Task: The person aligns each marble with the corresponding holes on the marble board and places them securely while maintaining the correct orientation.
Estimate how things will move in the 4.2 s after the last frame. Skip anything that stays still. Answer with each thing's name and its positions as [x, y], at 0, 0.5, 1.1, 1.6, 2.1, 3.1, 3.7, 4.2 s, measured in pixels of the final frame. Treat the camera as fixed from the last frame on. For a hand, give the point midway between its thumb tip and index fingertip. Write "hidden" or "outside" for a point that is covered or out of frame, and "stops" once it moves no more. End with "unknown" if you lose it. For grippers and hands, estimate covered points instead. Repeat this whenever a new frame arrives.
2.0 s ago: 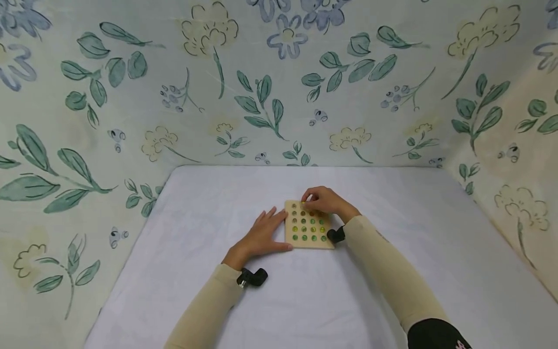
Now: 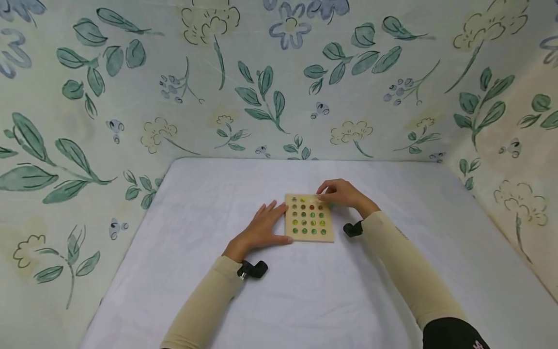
yellow glass marble: hidden hidden [338, 205] [338, 205] [338, 205] [331, 198] [318, 196] [312, 199]
right hand: [322, 196] [336, 198] [343, 204] [343, 205] [344, 206] [336, 199] [323, 196] [316, 198]

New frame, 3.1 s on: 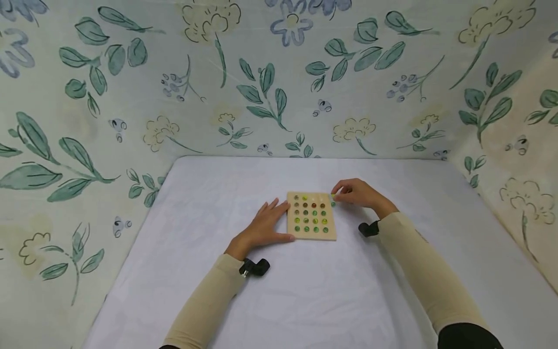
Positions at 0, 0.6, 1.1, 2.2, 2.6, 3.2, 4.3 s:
yellow glass marble: [333, 196] [320, 194] [315, 197] stops
right hand: [338, 197] [325, 194] [318, 196] [318, 198] [321, 197] [335, 198] [339, 204]

